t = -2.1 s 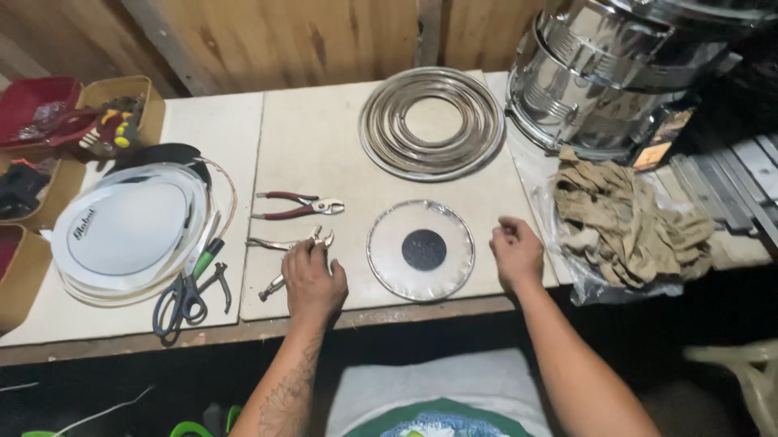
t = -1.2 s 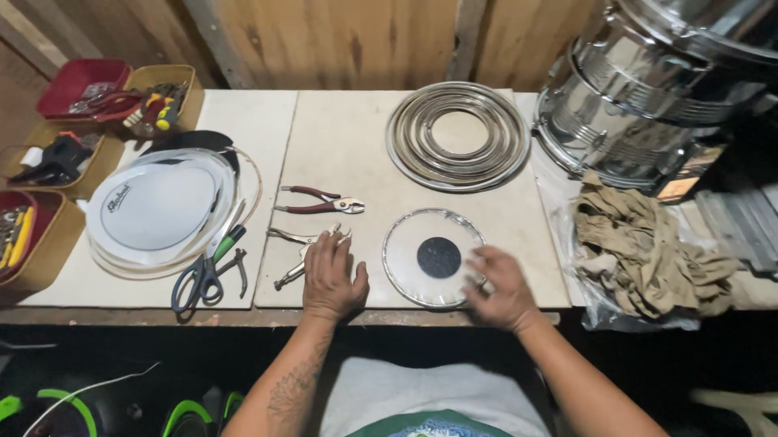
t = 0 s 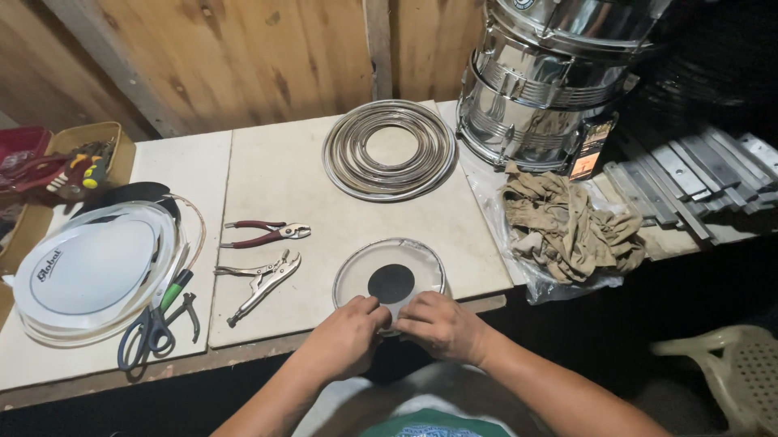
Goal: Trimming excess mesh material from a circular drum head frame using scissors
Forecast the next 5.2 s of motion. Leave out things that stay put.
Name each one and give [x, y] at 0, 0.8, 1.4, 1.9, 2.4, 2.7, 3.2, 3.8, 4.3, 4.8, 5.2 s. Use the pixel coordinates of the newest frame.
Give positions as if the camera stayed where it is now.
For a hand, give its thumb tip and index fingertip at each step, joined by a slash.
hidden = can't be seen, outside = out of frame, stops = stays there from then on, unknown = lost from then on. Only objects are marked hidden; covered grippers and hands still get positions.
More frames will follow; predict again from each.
small mesh drum head with black center dot: [390, 284] [389, 276] [381, 278] [382, 293] [381, 306] [385, 303] [382, 277] [378, 283] [375, 300] [390, 303] [384, 300]
left hand: [375, 333]/[380, 331] [363, 328]/[376, 325] [364, 316]/[378, 308] [368, 342]/[380, 329] [402, 368]/[384, 355] [369, 359]/[380, 350] [358, 328]/[372, 324] [358, 321]/[368, 308] [363, 343]/[372, 337] [362, 361]/[378, 334] [368, 346]/[378, 347]
right hand: [402, 329]/[395, 324] [405, 320]/[402, 313] [407, 305]/[402, 299] [410, 338]/[409, 297] [409, 351]/[401, 333] [411, 346]/[401, 334] [405, 323]/[404, 316] [400, 304]/[394, 302] [395, 353]/[384, 304] [413, 354]/[404, 335] [397, 351]/[395, 336]

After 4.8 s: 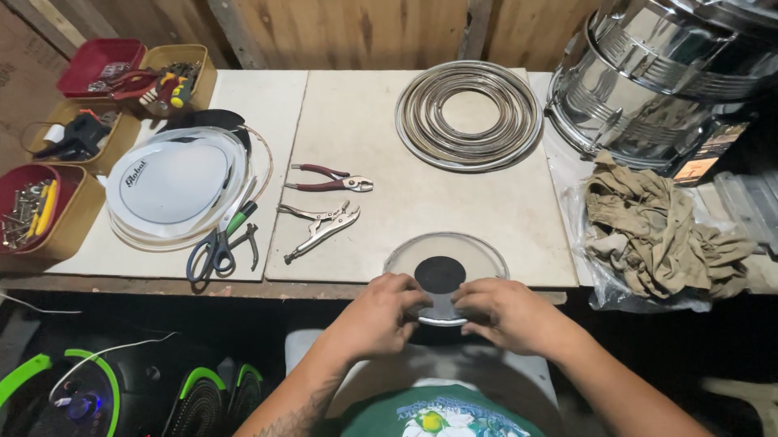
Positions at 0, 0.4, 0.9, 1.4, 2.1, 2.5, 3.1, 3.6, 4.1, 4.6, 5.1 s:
small mesh drum head with black center dot: [442, 276] [437, 271] [437, 255] [429, 257] [434, 270] [441, 263] [434, 261] [422, 270] [434, 266] stops
left hand: [411, 327]/[431, 304] [419, 313]/[428, 316] [428, 297]/[425, 303] [441, 305]/[448, 294] [431, 319]/[448, 302] [415, 305]/[442, 293] [401, 305]/[413, 299] [406, 330]/[414, 298] [419, 316]/[425, 314] [422, 312]/[429, 317] [410, 325]/[430, 313]
right hand: [462, 331]/[456, 311] [448, 325]/[449, 310] [462, 291]/[464, 293] [450, 298]/[452, 283] [453, 321]/[453, 301] [468, 298]/[459, 292] [501, 296]/[505, 256] [467, 309]/[461, 290] [450, 323]/[449, 304] [447, 321]/[442, 305] [449, 316]/[449, 308]

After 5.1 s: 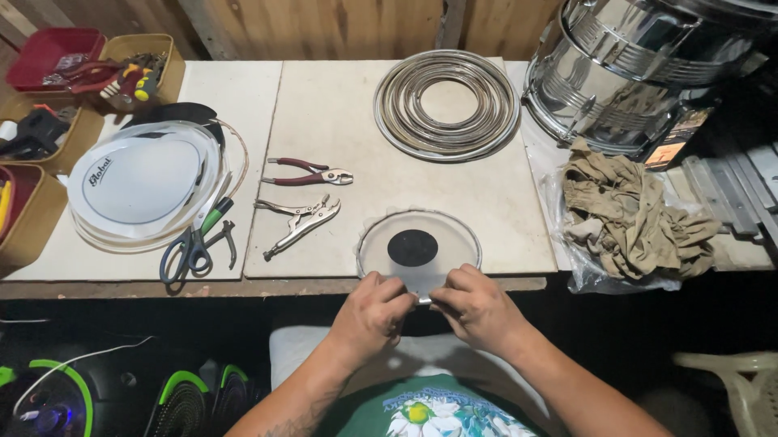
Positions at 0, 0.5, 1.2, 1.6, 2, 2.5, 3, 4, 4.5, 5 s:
small mesh drum head with black center dot: [416, 252] [416, 252] [416, 260] [414, 260] [409, 262] [413, 256] [402, 242] [400, 230] [406, 237] [409, 238]
left hand: [393, 315]/[412, 303] [397, 299]/[414, 292] [387, 304]/[402, 299] [414, 322]/[411, 302] [397, 321]/[402, 321] [389, 318]/[400, 305] [363, 287]/[369, 287] [387, 283]/[396, 276] [399, 291]/[406, 282] [399, 293]/[405, 293]
right hand: [431, 305]/[431, 297] [433, 296]/[432, 288] [464, 296]/[454, 276] [443, 305]/[445, 301] [433, 310]/[438, 309] [444, 306]/[444, 284] [455, 286]/[443, 269] [430, 279]/[422, 263] [420, 286]/[416, 281] [420, 291]/[420, 292]

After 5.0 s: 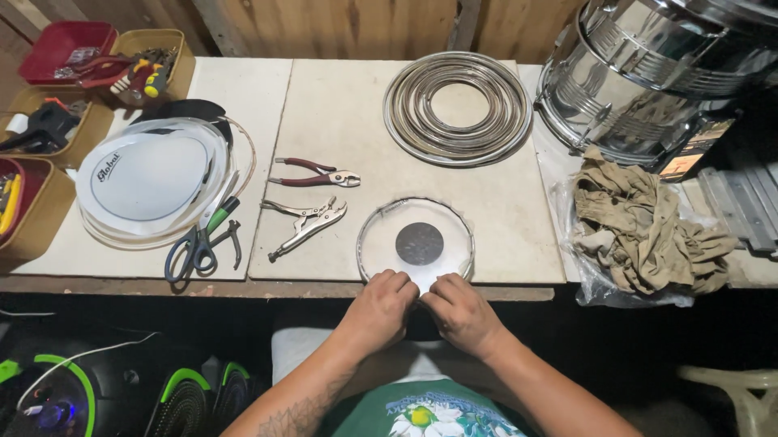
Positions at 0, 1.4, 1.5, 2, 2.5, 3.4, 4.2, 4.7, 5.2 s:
small mesh drum head with black center dot: [417, 245] [415, 247] [415, 247] [414, 247] [426, 256] [433, 253] [452, 243] stops
scissors with dark blue-gray handles: [202, 231] [202, 231] [202, 231] [202, 231] [202, 231] [202, 231] [201, 228] [306, 218] [441, 272]
left hand: [405, 300]/[411, 301] [404, 297]/[402, 298] [402, 296]/[400, 301] [401, 301]/[416, 286] [400, 299]/[413, 301] [407, 298]/[412, 296] [186, 261]/[171, 255] [281, 261]/[274, 250] [413, 319]/[410, 293]
right hand: [427, 299]/[426, 301] [435, 285]/[433, 286] [433, 286]/[433, 285] [435, 294]/[432, 288] [463, 295]/[456, 275] [468, 290]/[463, 280] [484, 292]/[481, 269] [443, 299]/[449, 274] [416, 286]/[412, 282]

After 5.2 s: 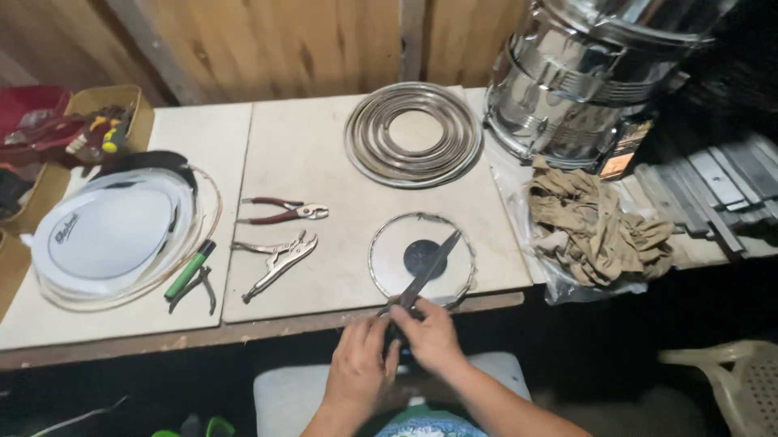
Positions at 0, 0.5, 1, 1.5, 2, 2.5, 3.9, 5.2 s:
small mesh drum head with black center dot: [422, 260] [422, 260] [422, 260] [424, 261] [438, 269] [442, 268] [437, 257] [429, 252]
scissors with dark blue-gray handles: [413, 291] [373, 309] [345, 315] [326, 322] [366, 321] [376, 331] [376, 313] [372, 304]
left hand: [394, 341]/[388, 316] [368, 348]/[368, 331] [357, 353]/[339, 340] [343, 362]/[323, 351] [347, 369]/[341, 332] [349, 361]/[354, 328] [347, 349]/[357, 324] [340, 336]/[345, 326]
right hand: [394, 308]/[391, 305] [417, 320]/[419, 301] [444, 317]/[441, 324] [431, 315]/[433, 301] [476, 313]/[479, 276] [490, 309]/[490, 265] [480, 296]/[481, 252] [465, 289]/[471, 249]

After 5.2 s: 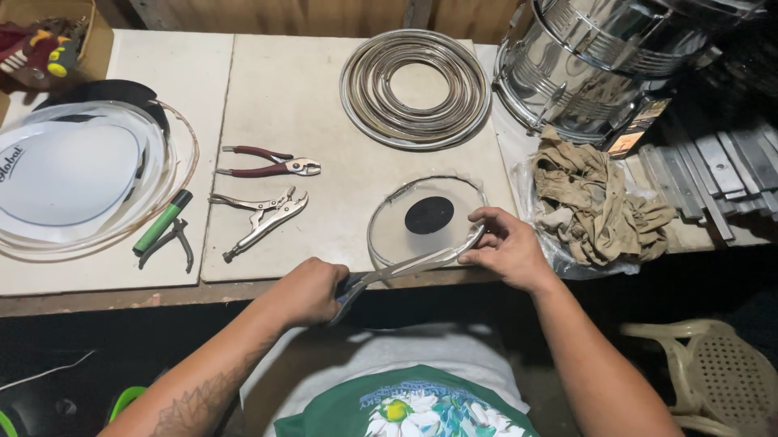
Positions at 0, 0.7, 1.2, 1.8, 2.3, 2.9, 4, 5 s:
small mesh drum head with black center dot: [428, 220] [429, 219] [427, 220] [424, 217] [426, 216] [449, 234] stops
scissors with dark blue-gray handles: [376, 276] [375, 274] [374, 276] [374, 272] [373, 279] [386, 299] [386, 296] [392, 293]
left hand: [331, 302]/[336, 292] [330, 304]/[334, 294] [331, 303]/[332, 295] [330, 301]/[333, 297] [336, 312]/[342, 303] [344, 330]/[344, 327] [361, 345]/[333, 334] [350, 326]/[346, 321]
right hand: [462, 261]/[472, 220] [462, 258]/[473, 217] [460, 257]/[471, 217] [456, 253]/[469, 214] [466, 262]/[488, 191] [509, 179]/[498, 199] [508, 183]/[497, 198] [500, 180]/[499, 201]

